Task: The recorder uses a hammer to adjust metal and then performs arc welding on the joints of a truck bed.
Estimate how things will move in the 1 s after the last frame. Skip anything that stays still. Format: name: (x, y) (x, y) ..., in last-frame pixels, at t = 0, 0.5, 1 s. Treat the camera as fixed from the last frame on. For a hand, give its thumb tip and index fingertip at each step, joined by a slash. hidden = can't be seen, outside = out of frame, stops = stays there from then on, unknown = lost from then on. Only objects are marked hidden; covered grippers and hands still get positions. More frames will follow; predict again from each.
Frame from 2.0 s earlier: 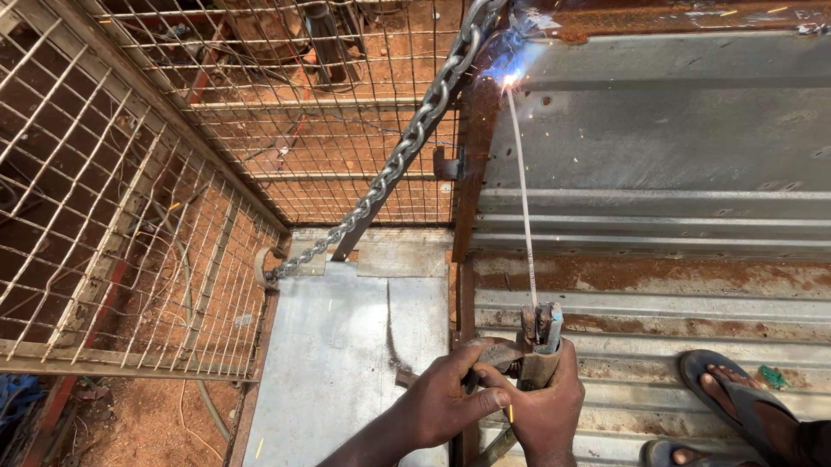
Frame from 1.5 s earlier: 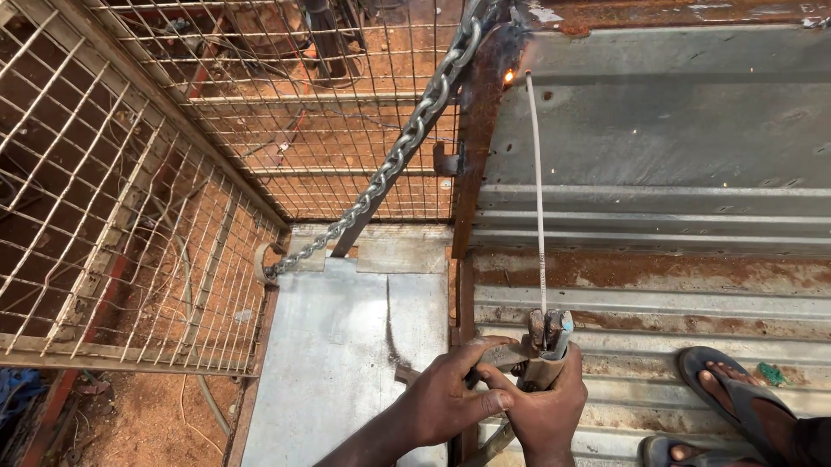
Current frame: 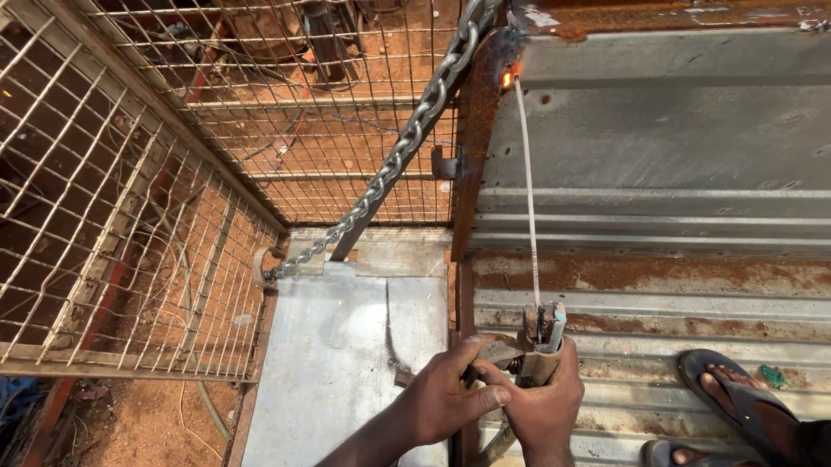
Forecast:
welding electrode holder with rod: (541, 345) (538, 338) (561, 371)
left hand: (505, 391)/(502, 341) (502, 384)/(497, 341) (501, 409)/(504, 352)
right hand: (478, 360)/(526, 341) (477, 356)/(524, 336) (497, 379)/(548, 361)

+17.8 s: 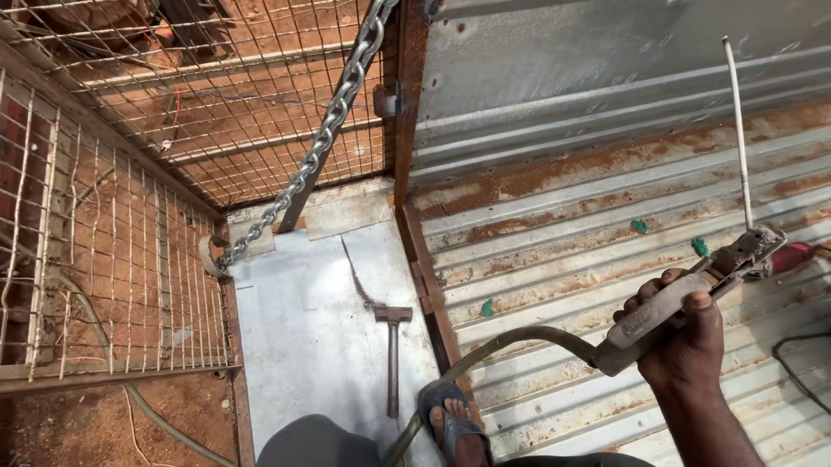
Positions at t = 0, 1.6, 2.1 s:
welding electrode holder with rod: (688, 296) outside outside
right hand: (695, 298)/(670, 281) outside outside

